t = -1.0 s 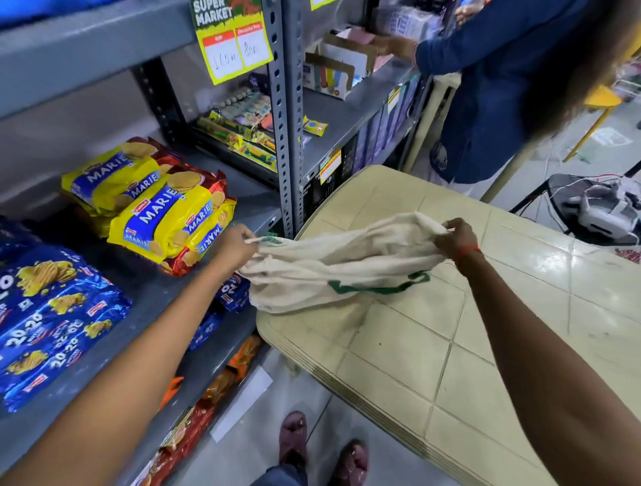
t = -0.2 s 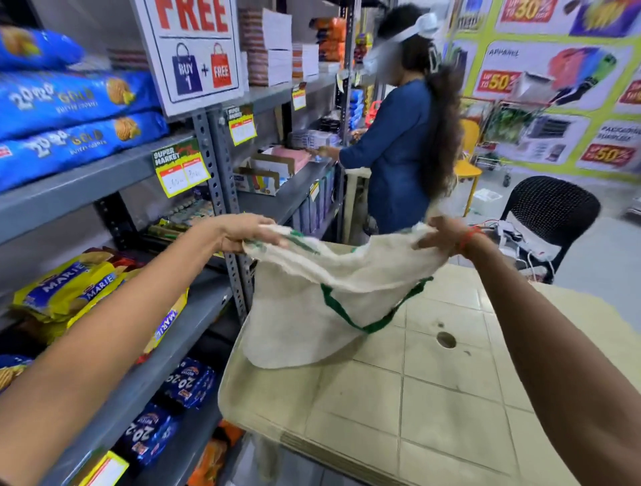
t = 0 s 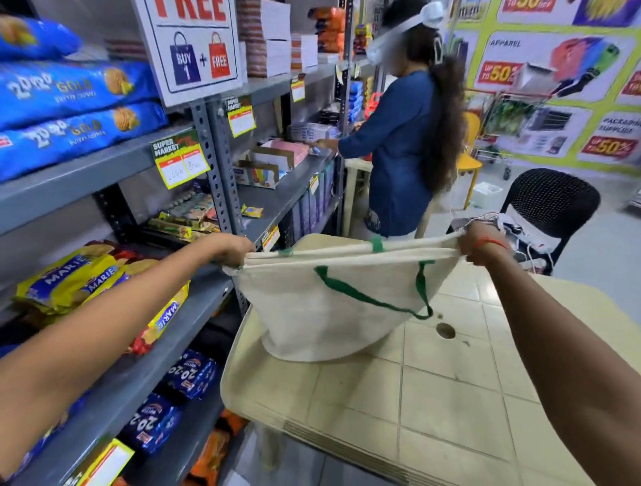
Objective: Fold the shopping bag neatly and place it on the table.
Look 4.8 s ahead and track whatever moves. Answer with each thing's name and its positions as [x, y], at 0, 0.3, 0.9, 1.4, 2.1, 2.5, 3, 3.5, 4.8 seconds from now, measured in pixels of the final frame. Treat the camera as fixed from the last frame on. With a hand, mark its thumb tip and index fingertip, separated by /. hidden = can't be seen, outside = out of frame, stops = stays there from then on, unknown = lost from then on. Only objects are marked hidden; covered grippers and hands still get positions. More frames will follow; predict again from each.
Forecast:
cream cloth shopping bag with green handles: [340, 299] [340, 282] [349, 236] [346, 344] [355, 329] [353, 342] [343, 348] [333, 352] [341, 348]
left hand: [235, 265]/[241, 269] [262, 203]/[263, 208] [222, 226]/[233, 217] [238, 347]/[242, 349] [294, 341]/[287, 323] [271, 378]/[266, 376] [281, 326]/[273, 323] [267, 349]/[261, 358] [310, 389]/[303, 368]
right hand: [466, 243]/[466, 238] [445, 229]/[443, 223] [468, 254]/[469, 258] [466, 361]/[473, 368] [392, 357]/[404, 347] [407, 387]/[411, 387] [405, 315]/[412, 322] [402, 319]/[412, 304] [394, 330]/[389, 324]

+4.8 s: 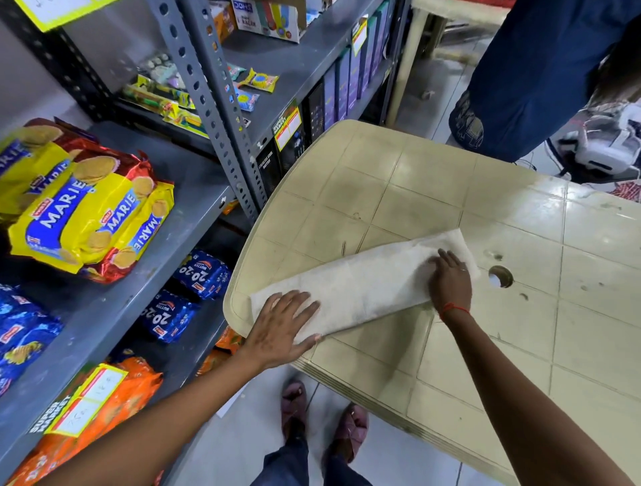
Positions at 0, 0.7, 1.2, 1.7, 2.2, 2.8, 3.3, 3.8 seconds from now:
cream cloth shopping bag with green handles: [363, 287] [362, 287] [364, 291] [388, 247] [355, 296] [359, 297] [359, 304] [328, 286]
left hand: [318, 333]/[314, 305] [320, 305]/[311, 274] [369, 279]/[360, 278] [396, 199]/[399, 202] [338, 346]/[335, 327] [349, 288]/[344, 275] [352, 304]/[331, 289] [317, 281]/[311, 273]
right hand: [434, 272]/[429, 261] [387, 279]/[423, 268] [376, 284]/[372, 283] [409, 220]/[409, 203] [374, 368]/[371, 349] [383, 298]/[385, 302] [371, 310]/[386, 314] [344, 301]/[350, 290]

